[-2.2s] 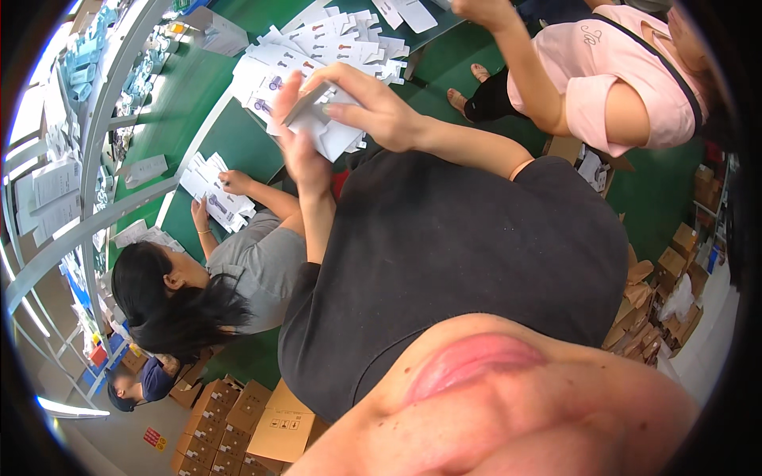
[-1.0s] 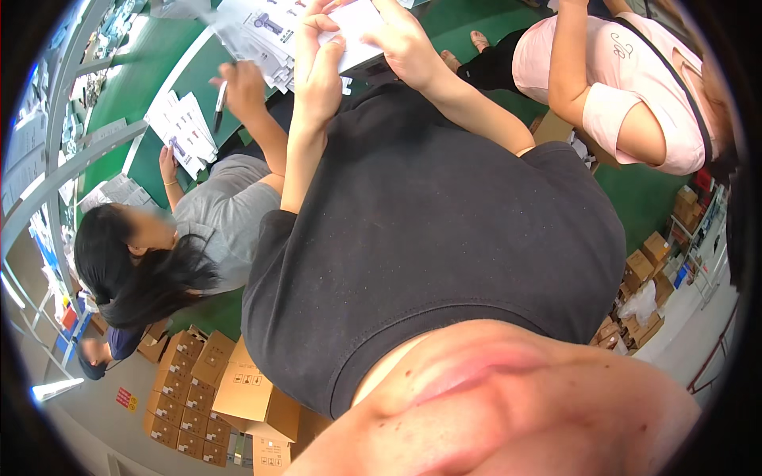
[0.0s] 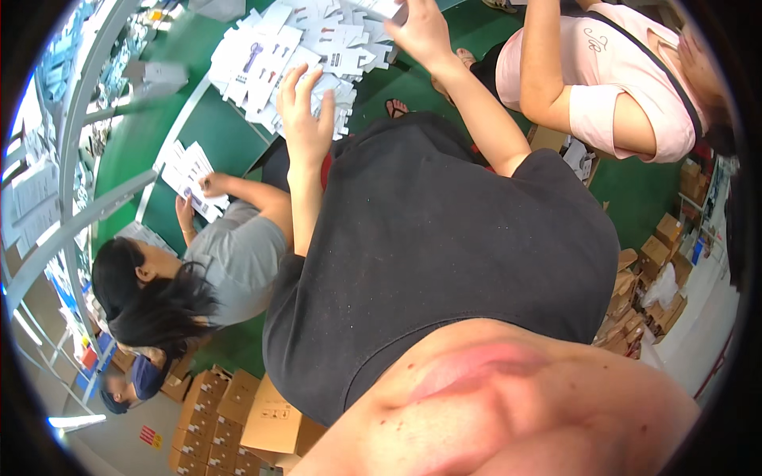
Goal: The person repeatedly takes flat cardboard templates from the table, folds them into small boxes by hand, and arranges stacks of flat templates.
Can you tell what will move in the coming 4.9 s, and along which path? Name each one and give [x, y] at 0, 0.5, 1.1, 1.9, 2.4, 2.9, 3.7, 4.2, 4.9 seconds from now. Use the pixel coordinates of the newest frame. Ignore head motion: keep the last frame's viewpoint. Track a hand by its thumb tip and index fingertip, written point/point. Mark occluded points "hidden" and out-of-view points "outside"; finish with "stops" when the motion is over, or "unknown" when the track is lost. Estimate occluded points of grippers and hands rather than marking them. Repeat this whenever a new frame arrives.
white printed cardboard box: [381, 7] outside outside outside outside stops
left hand: [331, 95]/[321, 72] [298, 117]/[295, 104] [324, 76]/[283, 53] [283, 83]/[254, 71] [313, 116]/[300, 93] [322, 118]/[306, 96] unknown
right hand: [394, 21]/outside outside [331, 20]/outside [401, 3]/outside [372, 57]/[372, 52] [339, 85]/[333, 79] [304, 231]/[208, 299] [315, 260]/[220, 324] [311, 296]/[206, 368]

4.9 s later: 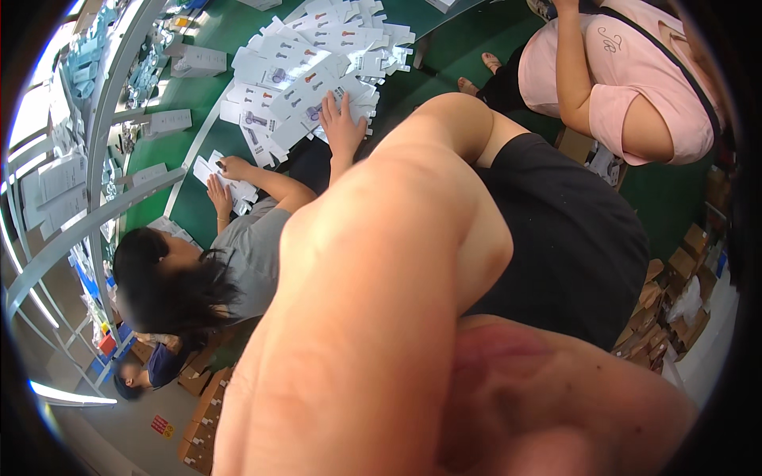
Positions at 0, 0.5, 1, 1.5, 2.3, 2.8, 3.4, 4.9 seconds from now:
white printed cardboard box: [307, 98] [309, 121] [311, 91] [347, 80] [347, 66] [351, 61] [385, 47] [380, 29]
left hand: [361, 114]/[344, 90] [360, 88]/[331, 67] [309, 135]/[284, 119] [328, 110]/[318, 79] [337, 79]/[310, 47] [336, 66]/[317, 35] [366, 43]/[359, 16] [372, 30]/[367, 8]
right hand: [316, 264]/[191, 310] [325, 257]/[176, 289] [309, 157]/[216, 143] [363, 114]/[337, 40] [368, 109]/[347, 42] [364, 56]/[346, 29] [388, 28]/[370, 8] [387, 25]/[377, 6]

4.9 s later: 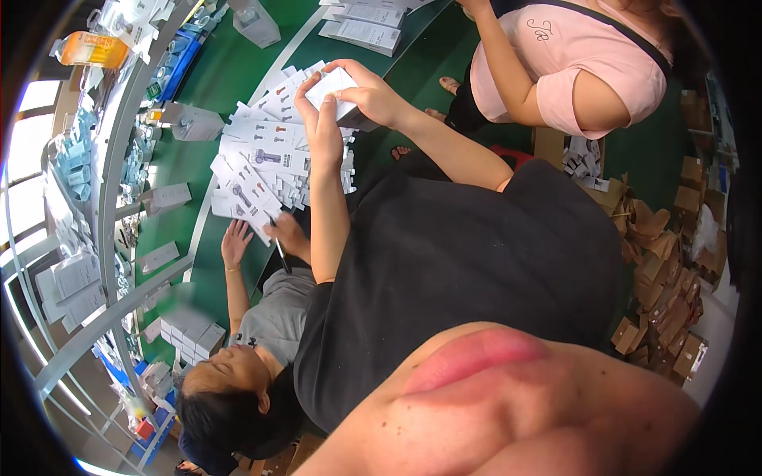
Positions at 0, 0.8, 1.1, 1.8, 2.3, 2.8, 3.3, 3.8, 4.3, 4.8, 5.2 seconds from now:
white printed cardboard box: [335, 96] [334, 95] [335, 94] [339, 90] [342, 101] [321, 122] [329, 44] [314, 41] [361, 32] stops
white printed cardboard box: hidden hidden hidden hidden hidden hidden [259, 160] [259, 160] [266, 161] [259, 153] [323, 165]
left hand: [327, 100]/[318, 79] [331, 100]/[324, 81] [334, 100]/[328, 83] [336, 97]/[327, 83] [338, 107]/[327, 91] [337, 136]/[306, 115] [309, 171]/[276, 163] [308, 186]/[280, 163] [306, 181]/[281, 166] [281, 194]/[268, 184] [328, 192]/[315, 168]
right hand: [339, 92]/[325, 75] [348, 95]/[329, 74] [350, 94]/[332, 72] [347, 88]/[331, 69] [342, 99]/[331, 83] [349, 114]/[336, 87] [340, 66]/[341, 47] [333, 50]/[329, 39] [390, 28]/[383, 18] [350, 143]/[334, 126] [347, 185]/[300, 138]

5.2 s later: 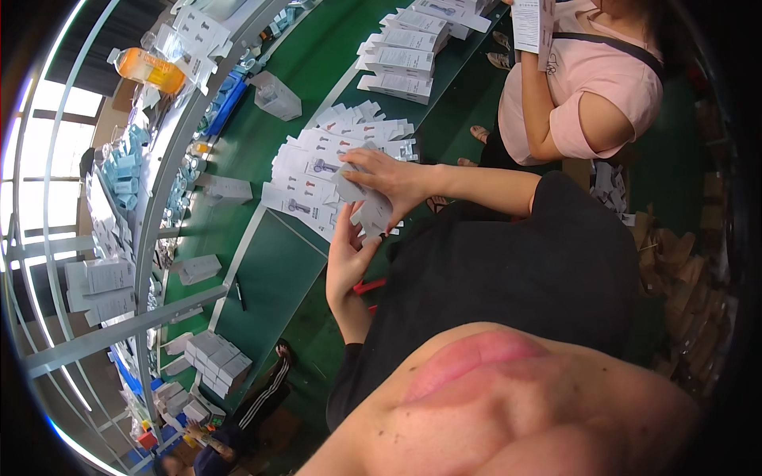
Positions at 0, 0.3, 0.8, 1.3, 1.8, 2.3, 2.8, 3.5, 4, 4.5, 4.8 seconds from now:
white printed cardboard box: [364, 202] [365, 211] [363, 169] [383, 166] [380, 173] [430, 90] [383, 87] [383, 87] [383, 87] hidden hidden
white printed cardboard box: hidden hidden [304, 204] [304, 204] [304, 204] [305, 202] [344, 210] [339, 203] [350, 198] [356, 187] [363, 194]
left hand: [368, 230]/[356, 207] [357, 240]/[354, 214] [359, 193]/[330, 165] [376, 168]/[363, 147] [395, 186]/[366, 159] [352, 220]/[332, 204] [340, 245]/[320, 231] [358, 204]/[313, 186] [356, 195]/[334, 173] [361, 193]/[352, 176] [390, 204]/[342, 185]
right hand: [385, 226]/[343, 178] [382, 237]/[345, 194] [378, 192]/[365, 149] [390, 163]/[375, 140] [389, 180]/[373, 148] [435, 93]/[438, 82] [364, 218]/[336, 185] [350, 202]/[329, 173] [367, 181]/[341, 169] [361, 180]/[342, 167] [373, 184]/[353, 167]

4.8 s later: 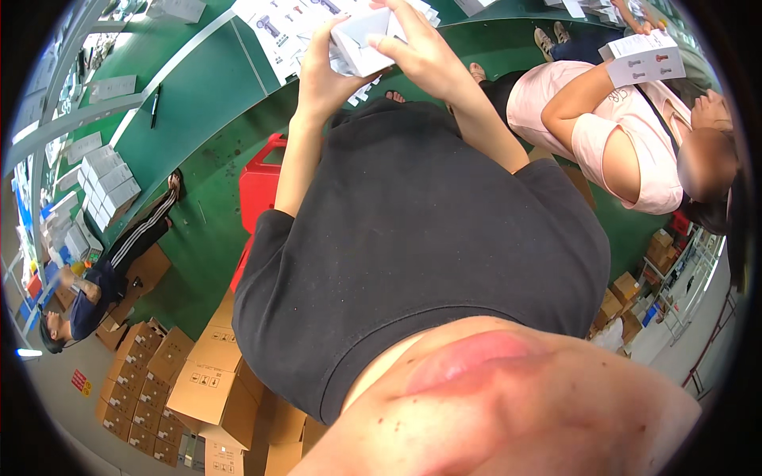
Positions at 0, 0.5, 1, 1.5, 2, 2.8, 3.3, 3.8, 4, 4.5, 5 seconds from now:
white printed cardboard box: [368, 42] [380, 31] [376, 26] hidden hidden hidden hidden hidden hidden hidden hidden
white printed cardboard box: hidden hidden hidden [296, 28] [292, 34] [328, 66] [349, 29] [362, 27] [362, 33] [391, 39] [381, 34]
left hand: [379, 71]/[344, 22] [385, 49]/[355, 4] [388, 47]/[353, 2] [320, 58]/[300, 31] [311, 77]/[309, 52] [295, 76]/[272, 48] [341, 22]/outside [328, 31]/outside [346, 26]/[348, 2] [374, 33]/[387, 19] [384, 59]/[372, 23]
right hand: [382, 40]/[371, 12] [398, 17]/outside [396, 20]/outside outside [428, 11]/outside [329, 103]/[310, 37] [357, 19]/outside [374, 22]/outside [375, 24]/outside [402, 27]/[392, 7] [384, 36]/[392, 14]

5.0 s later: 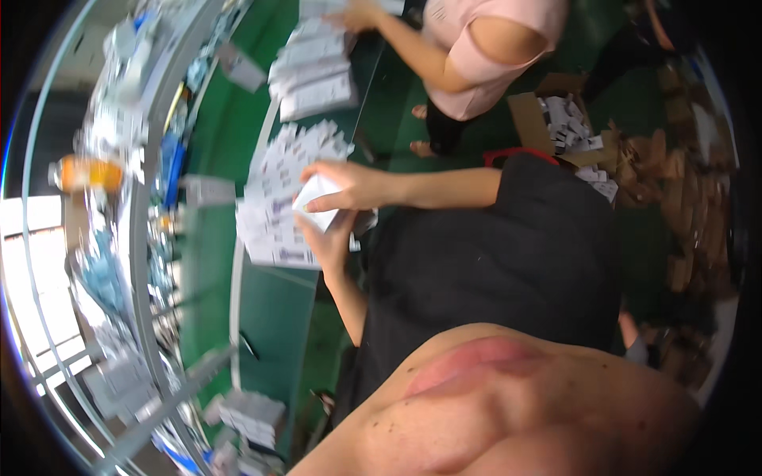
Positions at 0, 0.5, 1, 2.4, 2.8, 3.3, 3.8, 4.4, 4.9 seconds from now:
white printed cardboard box: [321, 201] [303, 94] [312, 143] [325, 119] [311, 111] stops
bunch of folded white boxes: hidden hidden hidden hidden hidden [299, 72] [299, 72] [318, 55] [336, 61]
left hand: [343, 209]/[313, 194] [320, 218]/[289, 215] [329, 215]/[296, 210] [351, 216]/[349, 209] [330, 192]/[325, 184] [319, 128]/[305, 132] [247, 77]/[248, 77] [259, 53]/[273, 51] [285, 34]/[300, 37]
right hand: [320, 207]/[309, 186] [329, 99]/[313, 85] [327, 133]/[315, 114] [333, 121]/[333, 103] [328, 118]/[325, 98] [293, 62]/[290, 48] [351, 69]/[356, 58] [371, 71]/[375, 58] [366, 84]/[381, 68]

